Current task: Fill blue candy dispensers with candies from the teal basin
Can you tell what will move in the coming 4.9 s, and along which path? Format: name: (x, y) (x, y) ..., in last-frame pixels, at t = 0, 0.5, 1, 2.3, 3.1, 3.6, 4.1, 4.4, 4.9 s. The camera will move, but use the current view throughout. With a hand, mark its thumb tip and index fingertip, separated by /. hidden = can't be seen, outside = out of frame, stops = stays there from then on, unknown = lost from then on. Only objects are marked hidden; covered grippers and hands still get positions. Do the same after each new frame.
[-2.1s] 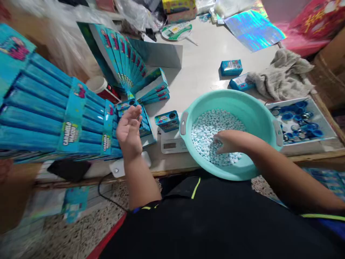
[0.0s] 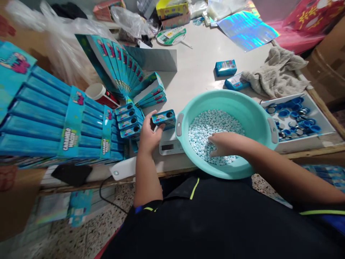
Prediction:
left hand: (167, 125)/(157, 112) (131, 125)/(120, 111) (135, 123)/(126, 112) (139, 132)/(141, 126) (133, 132)/(135, 126) (131, 133)/(133, 127) (127, 135)/(130, 129) (125, 138)/(128, 133) (125, 131)/(128, 125)
right hand: (211, 156)/(211, 146) (216, 154)/(213, 152) (219, 146)/(218, 147) (174, 111)/(169, 114) (167, 112)/(169, 113) (167, 111)/(170, 112) (172, 114)/(171, 112) (217, 130)/(216, 137) (251, 133)/(246, 133)

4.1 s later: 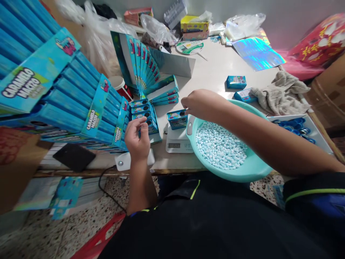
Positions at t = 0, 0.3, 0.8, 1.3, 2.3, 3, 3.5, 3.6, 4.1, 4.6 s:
blue candy dispenser: (177, 119) (177, 119) (177, 119) (183, 115) (146, 128) (143, 124) stops
blue candy dispenser: (245, 96) (245, 96) (245, 96) (245, 96) (245, 96) (245, 96) (253, 72) (244, 78) (214, 108) (210, 108)
left hand: (145, 123)/(146, 119) (141, 126)/(143, 123) (143, 119)/(145, 115) (191, 108)/(186, 107) (158, 127)/(147, 124) (248, 92)/(239, 89) (247, 82)/(247, 68) (243, 86)/(237, 76) (219, 110)/(205, 93) (217, 115)/(210, 104)
right hand: (187, 111)/(186, 110) (227, 133)/(226, 140) (259, 140)/(254, 140) (254, 143)/(250, 140) (250, 143)/(248, 142) (231, 154)/(235, 144) (234, 162)/(231, 146) (229, 149)/(230, 138) (199, 147)/(196, 135) (215, 163)/(215, 164)

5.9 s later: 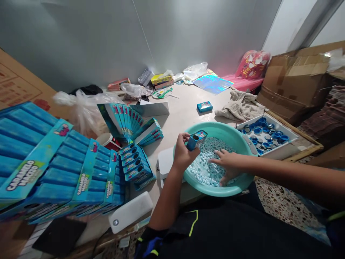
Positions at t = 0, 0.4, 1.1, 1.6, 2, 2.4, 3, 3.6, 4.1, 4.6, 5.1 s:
blue candy dispenser: (191, 137) (192, 139) (196, 142) (198, 146) (203, 145) (203, 145) (204, 146) (203, 144) (203, 145) (206, 148) (206, 148)
handful of pale blue candies: hidden hidden (216, 161) (213, 136) (217, 131) (215, 133) (214, 134) (214, 135) (211, 137) (211, 139) (212, 141)
right hand: (221, 188)/(208, 160) (219, 188)/(210, 169) (214, 169)/(210, 167) (206, 126)/(209, 127) (214, 118)/(215, 122) (215, 120)/(216, 124) (215, 123)/(215, 125) (215, 124)/(217, 127) (211, 127)/(212, 133) (212, 127)/(210, 134) (213, 129)/(209, 136)

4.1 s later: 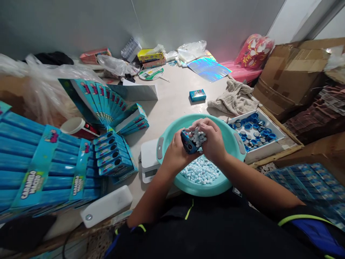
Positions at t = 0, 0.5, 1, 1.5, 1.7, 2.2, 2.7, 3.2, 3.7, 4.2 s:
handful of pale blue candies: (198, 137) (197, 139) (198, 142) (201, 144) (201, 147) (198, 148) (194, 144) hidden hidden hidden
left hand: (201, 153)/(185, 130) (201, 153)/(189, 129) (202, 155)/(194, 137) (202, 155)/(196, 138) (201, 156)/(197, 142) (201, 155)/(189, 139) (201, 152)/(179, 126) (198, 153)/(178, 123) (199, 152)/(180, 124) (199, 151)/(172, 121)
right hand: (199, 124)/(200, 132) (200, 124)/(196, 132) (200, 128)/(195, 136) (202, 124)/(196, 129) (200, 123)/(195, 126) (199, 123)/(194, 130) (197, 124)/(191, 133) (204, 127)/(181, 136) (201, 133)/(176, 128) (192, 148)/(181, 120)

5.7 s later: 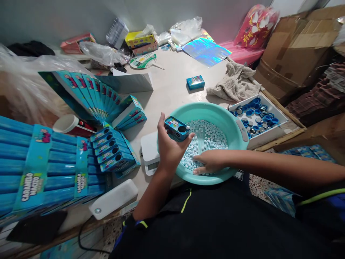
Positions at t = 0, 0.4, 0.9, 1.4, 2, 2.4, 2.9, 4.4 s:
blue candy dispenser: (177, 129) (182, 130) (190, 133) (192, 135) (194, 139) (186, 133) (187, 136) (141, 150)
handful of pale blue candies: hidden (199, 152) (202, 123) (200, 128) (197, 134) hidden hidden hidden
left hand: (193, 134)/(164, 113) (195, 136)/(176, 113) (202, 144)/(185, 117) (202, 145)/(190, 118) (204, 148)/(196, 129) (199, 142)/(192, 133) (203, 147)/(187, 123) (94, 158)/(94, 148)
right hand: (194, 174)/(196, 165) (195, 160)/(195, 161) (203, 106)/(201, 109) (199, 115)/(201, 119) (201, 122)/(193, 120) (192, 126)/(188, 127) (187, 129)/(188, 131) (209, 167)/(204, 163)

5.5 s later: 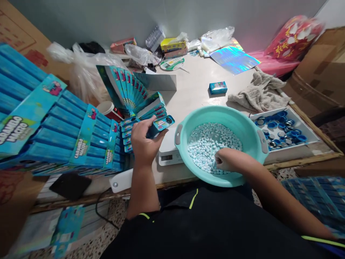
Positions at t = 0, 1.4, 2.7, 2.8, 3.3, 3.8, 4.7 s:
left hand: (169, 130)/(159, 114) (153, 129)/(146, 118) (151, 131)/(152, 127) (151, 131)/(152, 128) (152, 133)/(151, 130) stops
right hand: (222, 165)/(223, 169) (218, 163)/(220, 163) (221, 165)/(219, 166) (220, 164)/(218, 166) (217, 161)/(216, 164) (170, 125)/(169, 127) (203, 156)/(201, 156)

